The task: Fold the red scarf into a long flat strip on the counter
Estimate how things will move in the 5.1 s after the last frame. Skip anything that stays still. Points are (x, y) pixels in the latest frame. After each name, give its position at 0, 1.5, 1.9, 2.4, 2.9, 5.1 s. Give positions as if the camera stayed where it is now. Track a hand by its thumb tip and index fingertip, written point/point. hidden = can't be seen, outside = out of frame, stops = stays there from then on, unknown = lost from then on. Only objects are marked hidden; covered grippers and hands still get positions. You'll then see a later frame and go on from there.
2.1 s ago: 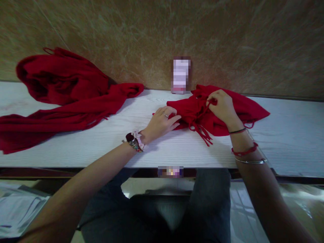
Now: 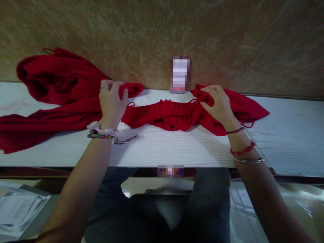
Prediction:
red fringed scarf: (187, 113) (175, 122) (172, 123) (172, 120) (174, 119) (147, 107)
left hand: (130, 91)/(126, 86) (153, 109)/(149, 84) (152, 111)/(150, 88) (147, 102)/(145, 88) (162, 112)/(163, 96) (89, 79)/(91, 60)
right hand: (204, 101)/(201, 92) (192, 107)/(190, 94) (177, 118)/(175, 116) (193, 102)/(192, 104) (232, 89)/(230, 87) (219, 95)/(214, 92)

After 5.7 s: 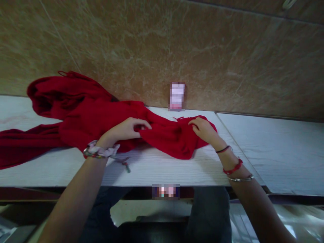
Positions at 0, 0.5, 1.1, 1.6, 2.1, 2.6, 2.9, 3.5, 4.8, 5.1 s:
red fringed scarf: (142, 127) (143, 130) (139, 130) (141, 137) stops
left hand: (147, 136)/(151, 134) (166, 138)/(169, 130) (157, 134)/(160, 128) (159, 133)/(154, 135) (161, 138)/(163, 130) (161, 138)/(163, 130) (168, 133)/(170, 126) unknown
right hand: (194, 126)/(187, 125) (184, 133)/(178, 126) (212, 125)/(206, 117) (218, 125)/(216, 126) (190, 128)/(187, 125) (197, 121)/(195, 118) (190, 126)/(187, 125) (204, 133)/(198, 132) (210, 117)/(213, 113) (209, 127)/(207, 122)

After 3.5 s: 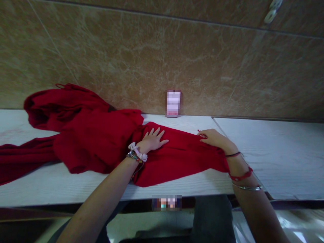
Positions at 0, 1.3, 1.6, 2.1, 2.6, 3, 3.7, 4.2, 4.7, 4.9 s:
right hand: (202, 139)/(196, 137) (207, 123)/(210, 119) (206, 134)/(204, 128) (211, 125)/(210, 122) (203, 132)/(200, 133) (194, 125)/(191, 120) (209, 136)/(203, 127) (217, 138)/(207, 136) (201, 134)/(200, 130) (202, 131)/(201, 125)

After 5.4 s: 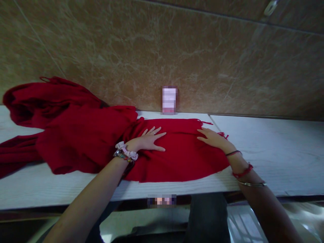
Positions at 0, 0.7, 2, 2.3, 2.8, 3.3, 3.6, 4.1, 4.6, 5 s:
left hand: (164, 151)/(165, 134) (171, 153)/(172, 137) (170, 144)/(170, 134) stops
right hand: (198, 137)/(196, 129) (218, 132)/(218, 134) (188, 137)/(186, 130) (190, 138)/(189, 130) (194, 136)/(193, 129) (187, 142)/(185, 132) (188, 141)/(186, 132) (191, 136)/(188, 129) (189, 138)/(186, 129) (190, 139)/(186, 131)

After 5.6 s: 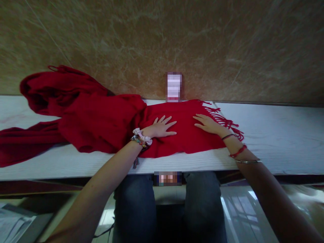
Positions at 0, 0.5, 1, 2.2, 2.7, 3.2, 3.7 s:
right hand: (194, 125)/(191, 118) (193, 124)/(192, 118) (191, 127)/(188, 119) (186, 136)/(183, 126) (209, 137)/(204, 128) (248, 130)/(241, 125) (262, 137)/(259, 140)

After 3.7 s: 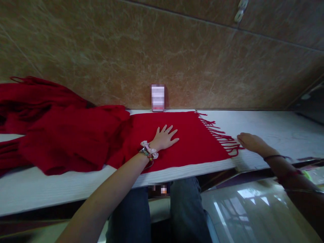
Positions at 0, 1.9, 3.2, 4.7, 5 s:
red fringed scarf: (127, 138) (126, 141) (133, 148) (132, 148) (130, 146)
right hand: (237, 139)/(236, 142) (208, 119)/(205, 117) (210, 110)/(208, 109) (204, 109)/(205, 110) (207, 110)/(207, 109)

